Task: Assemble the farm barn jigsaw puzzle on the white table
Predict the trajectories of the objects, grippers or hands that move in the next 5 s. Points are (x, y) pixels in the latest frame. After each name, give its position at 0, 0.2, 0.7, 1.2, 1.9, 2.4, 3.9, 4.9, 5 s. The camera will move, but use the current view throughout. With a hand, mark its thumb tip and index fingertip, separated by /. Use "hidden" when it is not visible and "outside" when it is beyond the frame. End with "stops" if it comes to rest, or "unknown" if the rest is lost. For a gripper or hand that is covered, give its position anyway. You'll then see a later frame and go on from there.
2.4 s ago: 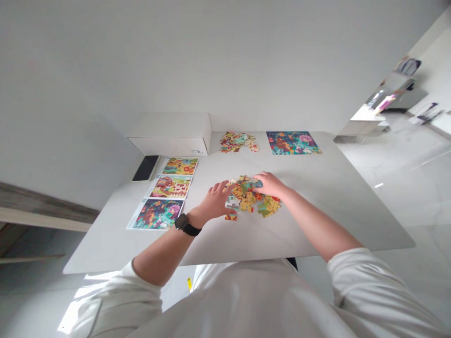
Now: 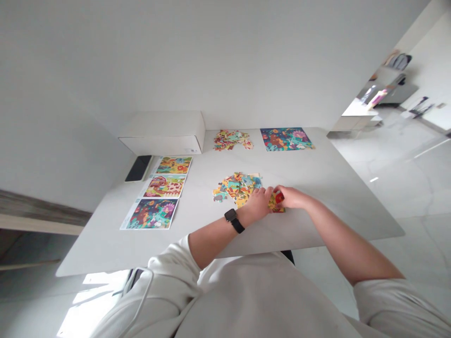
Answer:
yellow jigsaw puzzle pieces: (246, 191) (245, 190) (240, 188) (239, 190) (233, 178) (217, 162) (212, 159) (211, 157) (213, 161)
dark blue jigsaw puzzle: (287, 139) (287, 139) (287, 139) (287, 139) (287, 139) (287, 139) (287, 139) (291, 168) (284, 179)
left hand: (271, 211)/(273, 192) (272, 211)/(275, 192) (234, 189)/(232, 175) (239, 208)/(240, 185) (238, 197)/(237, 174) (219, 180)/(222, 159) (213, 172)/(214, 157) (235, 165)/(235, 156) (241, 167)/(242, 160)
right hand: (277, 208)/(273, 196) (278, 208)/(275, 200) (250, 183)/(249, 173) (252, 193)/(246, 181) (238, 190)/(235, 171) (223, 175)/(221, 161) (216, 176)/(214, 157) (275, 186)/(277, 177) (266, 201)/(268, 189)

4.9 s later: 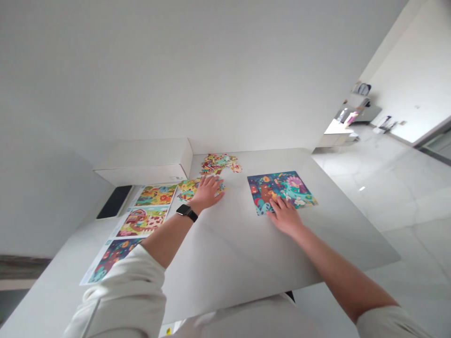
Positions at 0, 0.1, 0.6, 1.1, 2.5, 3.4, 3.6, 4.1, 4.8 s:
dark blue jigsaw puzzle: (280, 192) (275, 205) (232, 233) (232, 231) (229, 229) (229, 230) (228, 230) (225, 236) (230, 233)
left hand: (224, 192)/(224, 182) (230, 194)/(231, 186) (216, 230)/(218, 214) (212, 206)/(206, 205) (215, 199)/(208, 201) (215, 197)/(211, 201) (217, 200)/(213, 200) (213, 204)/(209, 208) (225, 211)/(218, 217)
right hand: (266, 212)/(268, 201) (258, 230)/(260, 216) (250, 228)/(247, 221) (242, 203)/(243, 199) (239, 199)/(244, 199) (238, 208)/(239, 204) (226, 204)/(224, 195) (219, 218)/(219, 213) (241, 215)/(240, 208)

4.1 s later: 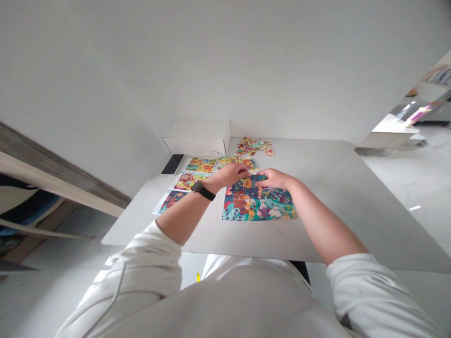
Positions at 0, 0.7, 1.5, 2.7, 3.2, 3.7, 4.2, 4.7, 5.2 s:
left hand: (249, 173)/(244, 177) (257, 183)/(250, 188) (258, 186)/(258, 187) (226, 192)/(229, 186) (224, 182)/(230, 175) (225, 177)/(230, 166) (240, 182)/(238, 174) (243, 208)/(242, 201) (245, 207)/(246, 205)
right hand: (253, 187)/(252, 184) (270, 191)/(270, 185) (277, 180)/(274, 182) (288, 219)/(282, 208) (286, 217)/(282, 209) (229, 197)/(231, 186) (246, 189)/(251, 195) (268, 211)/(266, 204) (269, 209)/(265, 204)

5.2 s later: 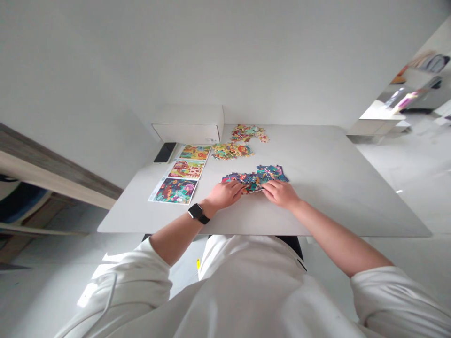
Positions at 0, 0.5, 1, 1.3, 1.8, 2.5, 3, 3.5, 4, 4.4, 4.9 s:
left hand: (241, 191)/(241, 189) (236, 186)/(240, 185) (230, 181)/(235, 178) (230, 190)/(235, 184) (229, 191)/(234, 189) (226, 189)/(230, 181) (275, 199)/(275, 191) (273, 207)/(272, 203) (271, 182)/(269, 184) (262, 192)/(266, 192) (246, 190)/(245, 183)
right hand: (264, 192)/(261, 188) (262, 183)/(257, 182) (257, 184)/(249, 180) (260, 181)/(250, 176) (242, 184)/(242, 176) (257, 180)/(253, 177) (293, 179)/(293, 177) (272, 186)/(276, 182) (280, 172)/(281, 167) (264, 177)/(267, 176) (248, 177)/(247, 169)

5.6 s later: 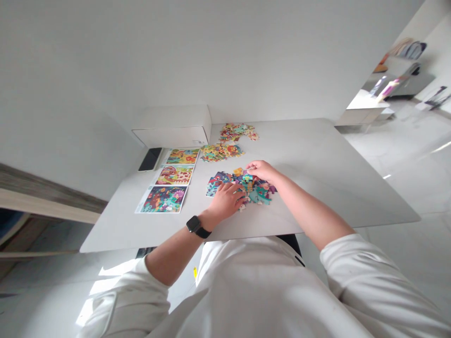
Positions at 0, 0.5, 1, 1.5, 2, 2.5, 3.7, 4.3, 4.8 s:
left hand: (244, 199)/(245, 197) (237, 171)/(233, 168) (238, 180)/(240, 181) (264, 201)/(265, 196) (262, 209)/(274, 203) (262, 210)/(274, 207) (257, 205)/(261, 195) (233, 185)/(232, 175) (236, 190)/(235, 176)
right hand: (245, 173)/(244, 170) (271, 174)/(267, 170) (272, 187)/(267, 178) (278, 182)/(277, 175) (278, 184)/(277, 177) (275, 178)/(277, 178) (275, 190)/(271, 178) (263, 183)/(262, 174) (243, 189)/(234, 175)

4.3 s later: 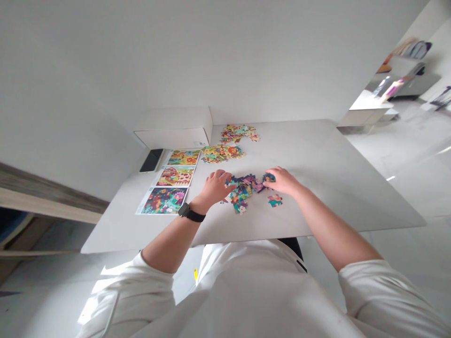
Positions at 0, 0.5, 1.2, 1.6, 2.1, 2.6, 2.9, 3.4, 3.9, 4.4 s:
dark blue jigsaw puzzle: (244, 190) (240, 192) (242, 192) (246, 189) (241, 192) (244, 191) (249, 190) (256, 187) (256, 189) (265, 180)
left hand: (234, 187)/(232, 177) (237, 192)/(236, 177) (235, 194)/(238, 179) (235, 186)/(238, 178) (215, 202)/(222, 190) (224, 196)/(225, 184) (242, 216)/(238, 191) (246, 208)/(243, 186) (252, 211)/(247, 186) (265, 199)/(260, 175)
right hand: (264, 184)/(263, 175) (244, 190)/(234, 176) (250, 192)/(243, 182) (257, 185)/(252, 175) (255, 183)/(244, 174) (257, 182)/(249, 173) (274, 199)/(266, 186) (269, 182)/(264, 176) (261, 183)/(256, 178) (270, 197)/(267, 178)

